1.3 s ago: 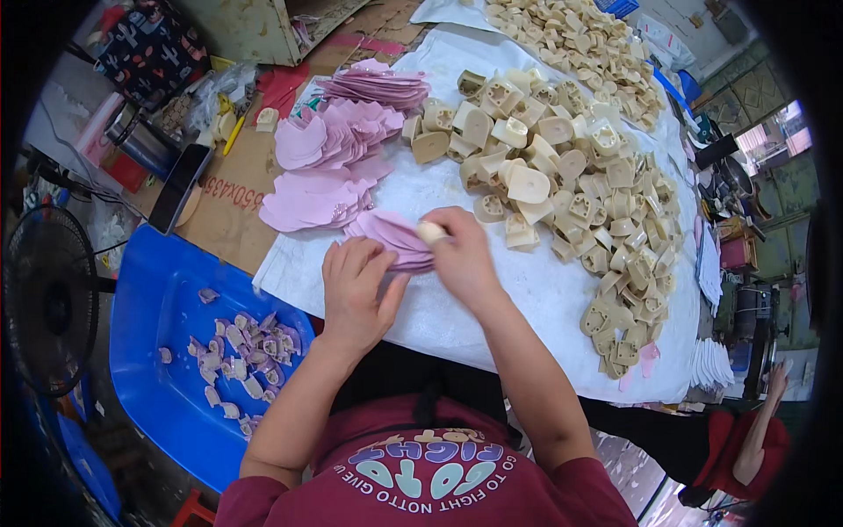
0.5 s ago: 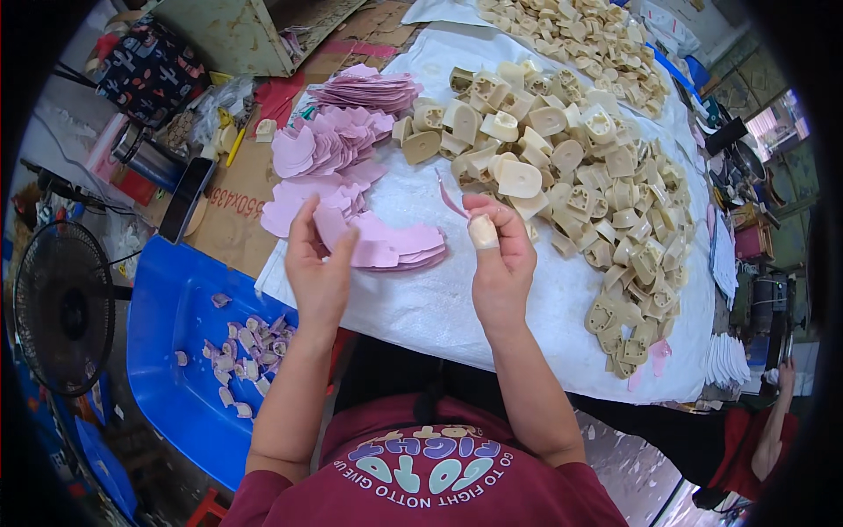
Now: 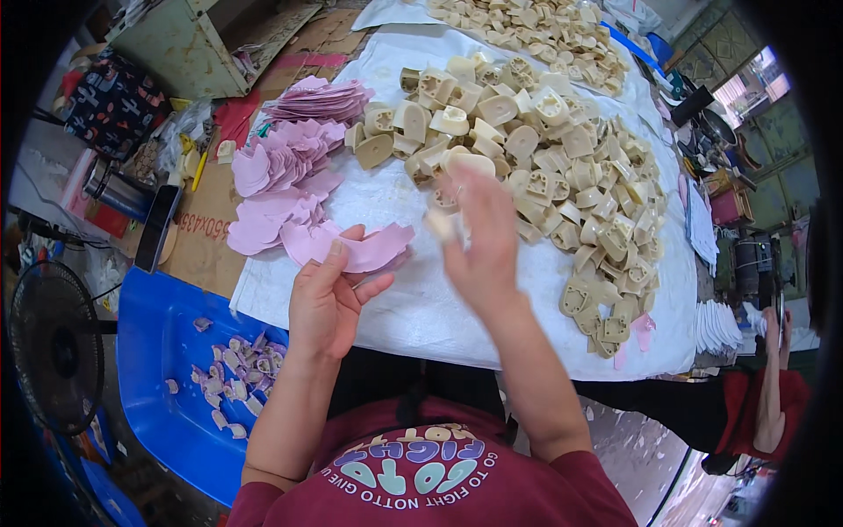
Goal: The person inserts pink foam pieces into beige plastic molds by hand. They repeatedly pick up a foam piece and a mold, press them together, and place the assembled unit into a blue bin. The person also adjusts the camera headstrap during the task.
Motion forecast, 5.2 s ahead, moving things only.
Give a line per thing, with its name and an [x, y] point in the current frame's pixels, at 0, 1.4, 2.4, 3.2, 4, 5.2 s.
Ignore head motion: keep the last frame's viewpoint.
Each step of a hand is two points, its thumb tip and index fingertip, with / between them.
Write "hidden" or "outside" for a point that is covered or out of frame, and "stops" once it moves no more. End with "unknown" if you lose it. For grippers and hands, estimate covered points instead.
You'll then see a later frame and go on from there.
pink foam piece: [362, 250] [419, 275] [432, 299] [430, 341] [445, 348] [455, 319]
beige plastic mold: hidden [446, 312] [446, 315] [444, 332] [452, 322] [450, 313]
left hand: [337, 242]/[364, 229] [392, 261]/[416, 249] [418, 302]/[433, 293] [434, 331]/[450, 292] [433, 309]/[434, 308] [433, 328]/[445, 317]
right hand: [444, 219]/[444, 187] [453, 326]/[462, 300] [465, 333]/[468, 312] [456, 336]/[451, 320] [446, 331]/[453, 317] [461, 334]/[460, 309]

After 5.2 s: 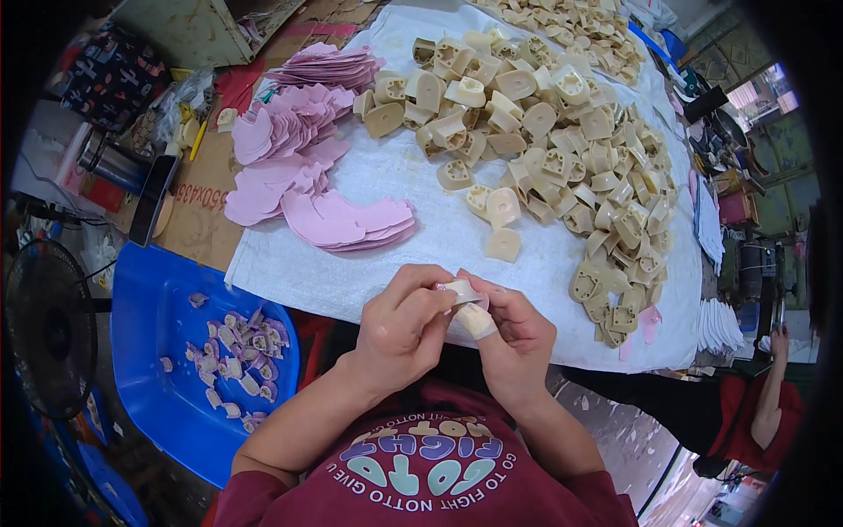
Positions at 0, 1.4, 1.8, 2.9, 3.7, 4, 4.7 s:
pink foam piece: [464, 298] [423, 292] [446, 286] [448, 293] [449, 323] [456, 319] [450, 265]
beige plastic mold: [458, 291] [441, 278] [439, 308] [449, 299] [457, 310] [460, 304] [448, 282]
left hand: [440, 307]/[454, 295] [412, 265]/[444, 246] [427, 274]/[435, 233] [460, 332]/[429, 218] [436, 331]/[452, 285] [456, 321]/[451, 284] [459, 297]/[432, 272]
right hand: [469, 313]/[469, 287] [462, 311]/[463, 287] [450, 299]/[437, 257] [460, 311]/[449, 261] [471, 299]/[458, 288] [480, 286]/[463, 274] [480, 264]/[458, 249]

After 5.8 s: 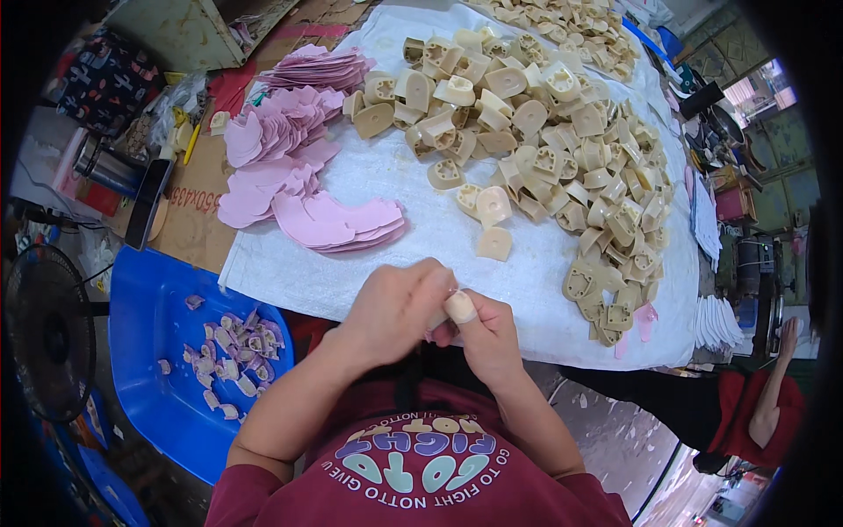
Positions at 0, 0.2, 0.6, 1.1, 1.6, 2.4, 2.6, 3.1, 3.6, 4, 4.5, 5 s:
pink foam piece: [432, 329] [375, 330] [281, 328] hidden hidden hidden hidden hidden hidden hidden hidden hidden
beige plastic mold: [440, 316] [442, 328] [279, 331] hidden hidden hidden hidden hidden hidden hidden hidden hidden
pink foam piece: [339, 223] [339, 223] [339, 223] [339, 223] [359, 223] [449, 186] [437, 230] [442, 242] [440, 222] [419, 244] [430, 274] [433, 273]
beige plastic mold: [494, 242] [494, 242] [494, 242] [494, 242] [494, 242] hidden hidden hidden [517, 292] [423, 321] [451, 306] [458, 307]
left hand: [445, 280]/[450, 283] [435, 285]/[434, 303] [268, 303]/[274, 317] [281, 266]/[274, 253] [334, 263]/[331, 251] [330, 249]/[326, 237] [358, 261]/[356, 240] [434, 225]/[457, 217] [433, 209]/[451, 198] [402, 232]/[419, 215] [415, 272]/[444, 244] [419, 271]/[452, 245]
right hand: [452, 298]/[433, 315] [452, 298]/[432, 324] [340, 282]/[353, 276] [342, 233]/[342, 224] [390, 232]/[384, 224] [470, 221]/[474, 208] [469, 268]/[471, 255] [496, 257]/[500, 227] [502, 300]/[515, 270] [436, 337]/[438, 301] [465, 319]/[474, 292] [469, 317]/[479, 292]

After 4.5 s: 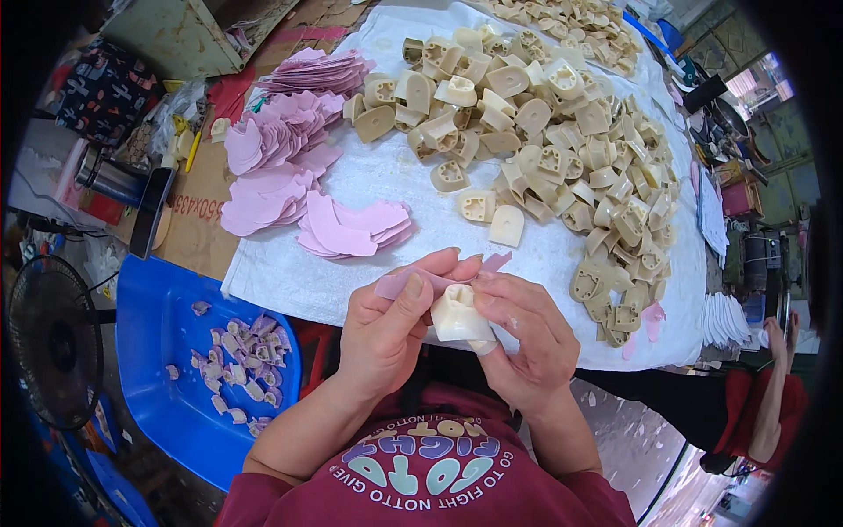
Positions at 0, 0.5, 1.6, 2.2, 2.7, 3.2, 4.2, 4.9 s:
pink foam piece: [437, 279] [440, 279] [438, 327] [427, 324] [439, 331] [461, 294] [474, 313] [475, 310]
beige plastic mold: [458, 314] [465, 314] [447, 323] [442, 315] [453, 310] [428, 318] [459, 330] [458, 321]
left hand: [422, 281]/[450, 251] [425, 279]/[459, 252] [441, 319]/[445, 293] [437, 290]/[444, 277] [432, 297]/[437, 294] [423, 335]/[421, 321] [442, 346]/[446, 339] [440, 341]/[445, 333]
right hand: [472, 326]/[481, 300] [476, 324]/[487, 300] [463, 333]/[457, 315] [446, 325]/[450, 306] [452, 321]/[455, 308] [478, 346]/[514, 255] [463, 371]/[474, 276] [498, 322]/[470, 304]

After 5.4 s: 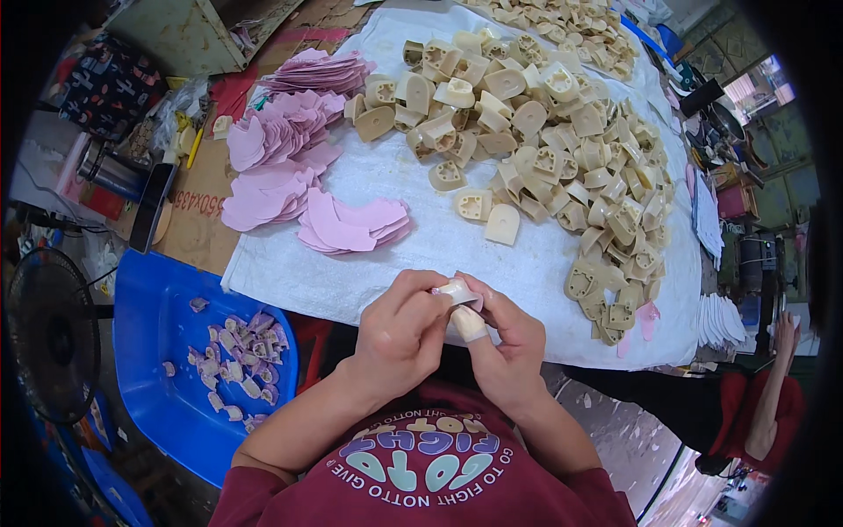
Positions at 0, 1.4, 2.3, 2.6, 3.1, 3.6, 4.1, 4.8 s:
pink foam piece: [468, 298] [444, 300] [424, 324] [433, 292] [441, 307] [444, 328] [448, 331] [451, 271]
beige plastic mold: [456, 291] [447, 307] [427, 310] [431, 300] [452, 317] [457, 319] [452, 319] [450, 289]
left hand: [443, 310]/[448, 300] [434, 306]/[437, 288] [422, 273]/[421, 235] [423, 274]/[421, 229] [436, 327]/[426, 239] [440, 331]/[476, 272] [436, 336]/[443, 297] [461, 298]/[436, 276]
right hand: [463, 319]/[463, 281] [460, 310]/[459, 300] [437, 296]/[423, 264] [429, 312]/[424, 268] [446, 337]/[437, 285] [473, 298]/[458, 284] [476, 303]/[460, 296] [481, 271]/[459, 254]

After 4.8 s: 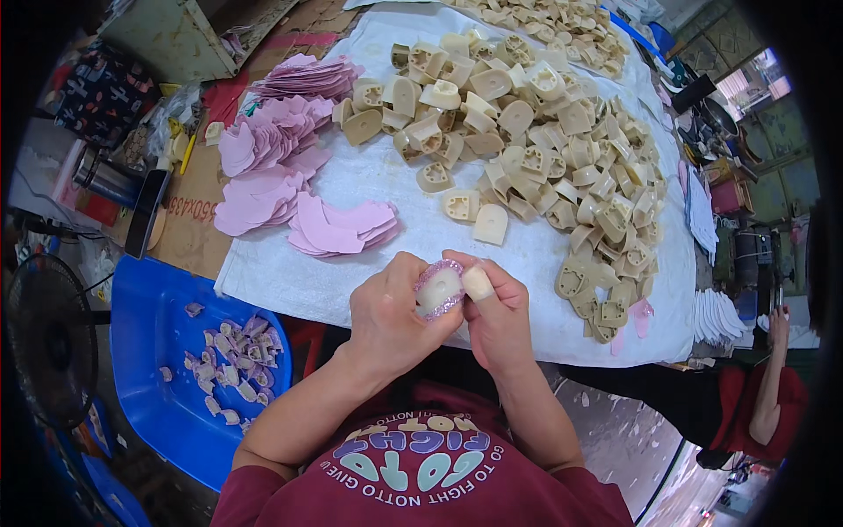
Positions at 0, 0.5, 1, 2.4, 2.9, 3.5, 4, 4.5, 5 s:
pink foam piece: [439, 271] [435, 272] [438, 283] [353, 286] hidden hidden hidden hidden hidden
beige plastic mold: [439, 290] [435, 290] [447, 286] [356, 298] hidden hidden hidden hidden hidden
pink foam piece: [342, 225] [342, 225] [342, 225] [342, 225] [320, 221] [377, 265] [427, 211] [398, 230] [414, 274]
beige plastic mold: [491, 224] [491, 224] [491, 224] [491, 224] [491, 224] [491, 224] [492, 253] [492, 284] [438, 318]
left hand: [450, 298]/[425, 277] [427, 285]/[422, 254] [443, 306]/[438, 262] [359, 312]/[347, 273] [226, 326]/[201, 304] [393, 276]/[405, 264] [415, 199]/[437, 187] [392, 224]/[404, 211] [398, 268]/[431, 247]
right hand: [469, 271]/[447, 254] [457, 280]/[443, 256] [462, 272]/[436, 287] [377, 300]/[370, 280] [335, 238]/[341, 223] [416, 285]/[407, 266] [499, 257]/[506, 228] [492, 291]/[501, 266] [447, 328]/[456, 303]

